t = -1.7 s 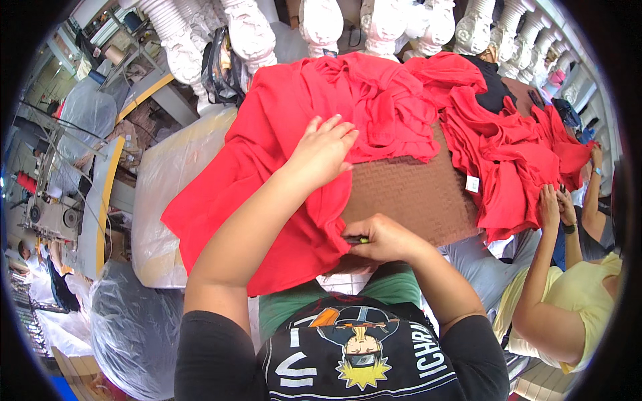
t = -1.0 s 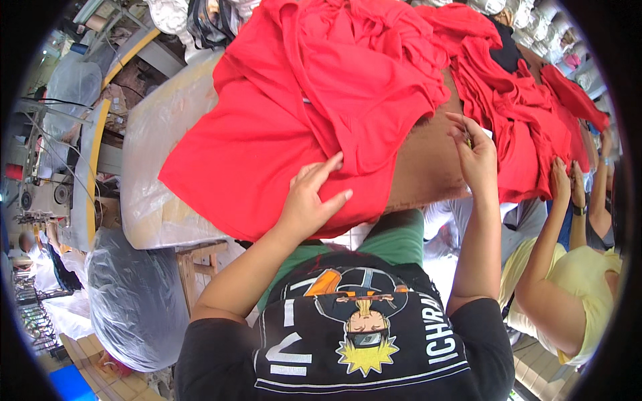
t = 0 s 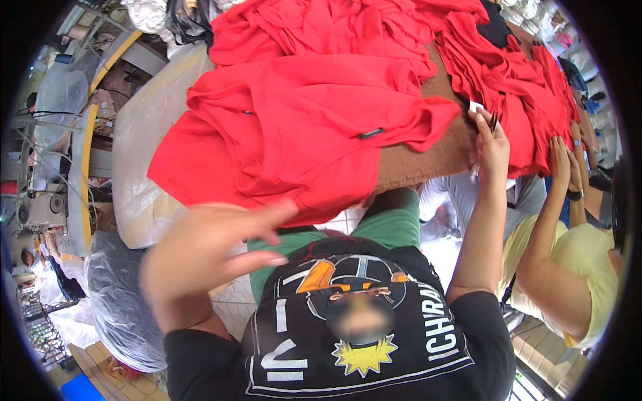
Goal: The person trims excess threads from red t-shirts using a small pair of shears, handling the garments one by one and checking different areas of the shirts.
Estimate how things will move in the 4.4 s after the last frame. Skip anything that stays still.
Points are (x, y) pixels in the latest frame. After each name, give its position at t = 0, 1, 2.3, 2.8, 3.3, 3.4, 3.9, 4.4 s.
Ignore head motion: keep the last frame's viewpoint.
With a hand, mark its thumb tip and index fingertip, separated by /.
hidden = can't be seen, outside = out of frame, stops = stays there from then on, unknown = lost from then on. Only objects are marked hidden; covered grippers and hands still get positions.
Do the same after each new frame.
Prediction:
small thread shears: (494, 122) (498, 122) (439, 95) (386, 145) (368, 157) (369, 157) (372, 154) (372, 170)
left hand: (269, 267)/(269, 216) (239, 308)/(250, 256) (282, 153)/(274, 140) (293, 168)/(280, 142) (334, 197)/(336, 185) (335, 188)/(337, 170) (339, 165)/(337, 155) (336, 159)/(336, 158)
right hand: (482, 110)/(479, 107) (477, 110)/(477, 92) (433, 100)/(435, 86) (364, 150)/(364, 136) (349, 165)/(353, 157) (350, 164)/(355, 157) (350, 162)/(356, 149) (364, 179)/(364, 161)

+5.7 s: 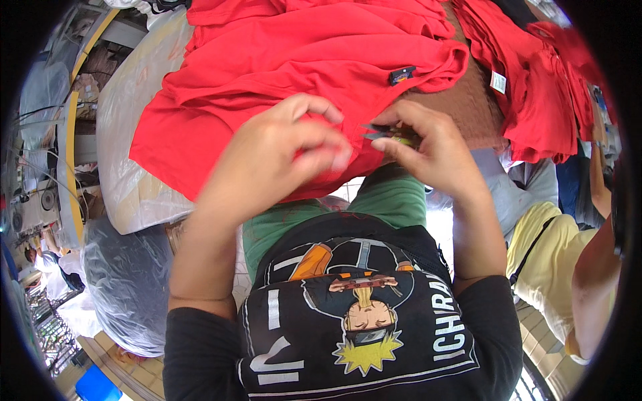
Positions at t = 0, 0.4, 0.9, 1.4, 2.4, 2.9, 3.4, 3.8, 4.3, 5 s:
red t-shirt with logo print and dark label: (289, 90) (289, 90) (291, 95) (285, 97) (287, 98) (278, 96) (269, 91) stops
small thread shears: (389, 134) (398, 124) (371, 130) (389, 127) (389, 131) (362, 144) (412, 88) (363, 65) (362, 68) (348, 63)
left hand: (329, 162)/(334, 146) (337, 159)/(344, 136) (339, 131)/(334, 126) (318, 131)/(317, 129) (347, 137)/(347, 130) (342, 141)/(342, 134) (334, 122)/(333, 118) (348, 133)/(344, 128) (349, 138)/(347, 132) (339, 130)/(335, 125)
right hand: (381, 144)/(384, 125) (389, 135)/(389, 111) (367, 137)/(363, 126) (376, 144)/(372, 120) (364, 143)/(373, 123) (364, 155)/(371, 139) (404, 105)/(409, 78) (359, 71)/(359, 56) (361, 72)/(359, 58) (348, 68)/(349, 54)

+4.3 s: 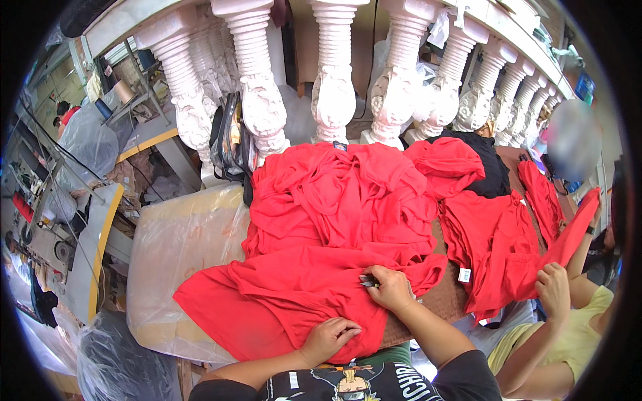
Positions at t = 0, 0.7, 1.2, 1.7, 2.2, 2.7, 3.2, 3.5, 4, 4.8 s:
small thread shears: (369, 281) (359, 275) (354, 274) outside (427, 399) (430, 377) (368, 318) (386, 312) (396, 323) (412, 340)
left hand: (357, 332)/(356, 327) (350, 325)/(347, 321) (348, 318)/(345, 315) (307, 376)/(318, 370) unknown
right hand: (368, 283)/(367, 273) (359, 279)/(360, 268) (356, 279)/(356, 266) outside outside outside/(400, 392) (365, 329)/(363, 317) (380, 320)/(381, 309) (392, 332)/(392, 319) (411, 345)/(405, 334)

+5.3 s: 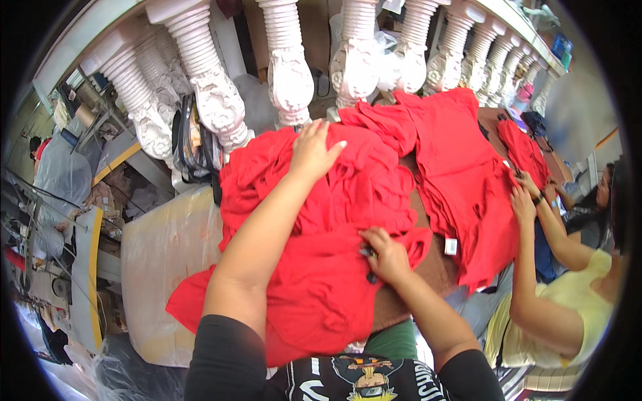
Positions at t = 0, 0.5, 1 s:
small thread shears: (367, 251) (368, 263) (357, 266)
left hand: (345, 146)/(326, 123) (356, 152)/(344, 141) (389, 137)/(373, 127)
right hand: (371, 254)/(365, 235) (368, 264)/(363, 248) (358, 269)/(355, 252)

